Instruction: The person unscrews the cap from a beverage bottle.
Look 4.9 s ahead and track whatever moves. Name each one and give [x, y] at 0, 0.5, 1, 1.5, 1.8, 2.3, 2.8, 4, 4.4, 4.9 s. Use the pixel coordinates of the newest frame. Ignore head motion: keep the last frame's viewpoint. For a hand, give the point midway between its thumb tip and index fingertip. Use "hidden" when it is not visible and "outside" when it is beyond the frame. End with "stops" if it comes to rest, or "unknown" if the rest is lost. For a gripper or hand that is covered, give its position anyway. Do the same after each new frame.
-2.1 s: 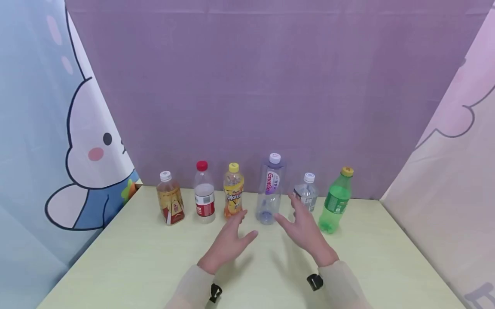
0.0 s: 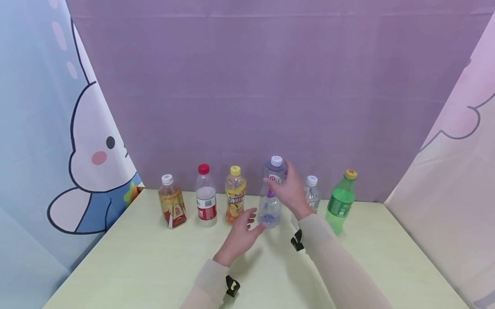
clear Ganten water bottle: [272, 193] [273, 198] [272, 205] [271, 206] [271, 208] [269, 212] [265, 215] [261, 219] stops
white Ganten bottle cap: [276, 160] [279, 163] [284, 166] [292, 174] [294, 179] [295, 184] [294, 194] [295, 207] stops
left hand: [259, 216] [259, 214] [258, 212] [261, 216] [261, 218] [258, 220] [248, 223] [242, 225] stops
right hand: [275, 169] [277, 171] [279, 175] [285, 182] [285, 186] [284, 194] [280, 208] [295, 203] [294, 206] [292, 207]

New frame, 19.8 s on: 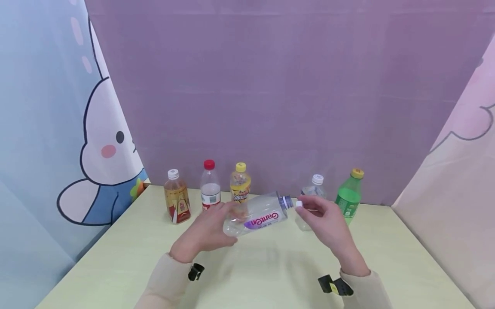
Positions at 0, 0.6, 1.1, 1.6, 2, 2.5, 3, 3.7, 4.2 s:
clear Ganten water bottle: [256, 214] [253, 204] [250, 199] [249, 194] [249, 196] [249, 195] [250, 195] [251, 193] [259, 197]
white Ganten bottle cap: [299, 204] [290, 217] [280, 237] [275, 261] [269, 278] [266, 284] stops
left hand: [239, 224] [235, 214] [233, 211] [233, 208] [233, 208] [234, 209] [236, 208] [237, 208] [251, 212]
right hand: [296, 204] [286, 217] [276, 237] [268, 266] [264, 282] [263, 291] [262, 293] [268, 236] [268, 205]

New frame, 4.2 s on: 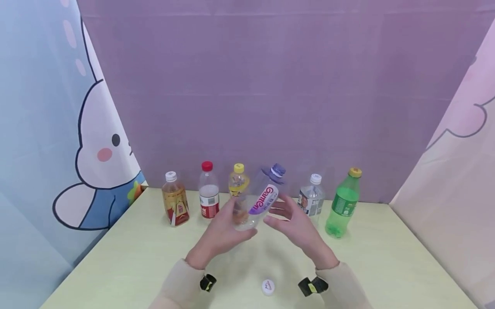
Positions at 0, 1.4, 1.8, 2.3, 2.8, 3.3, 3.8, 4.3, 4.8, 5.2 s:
clear Ganten water bottle: [258, 197] [280, 216] [283, 213] [281, 207] [278, 205] [276, 199] stops
yellow-capped drink bottle with yellow label: [239, 192] [239, 192] [239, 192] [239, 193] [240, 193] [240, 195] [239, 198] [237, 203] [240, 207] [240, 211]
left hand: [250, 213] [242, 196] [237, 183] [239, 176] [240, 177] [240, 180] [239, 184] [237, 187] [242, 191] [246, 199]
right hand: [267, 206] [288, 200] [289, 198] [283, 194] [277, 194] [278, 188] [277, 187] [280, 188] [287, 187] [282, 192]

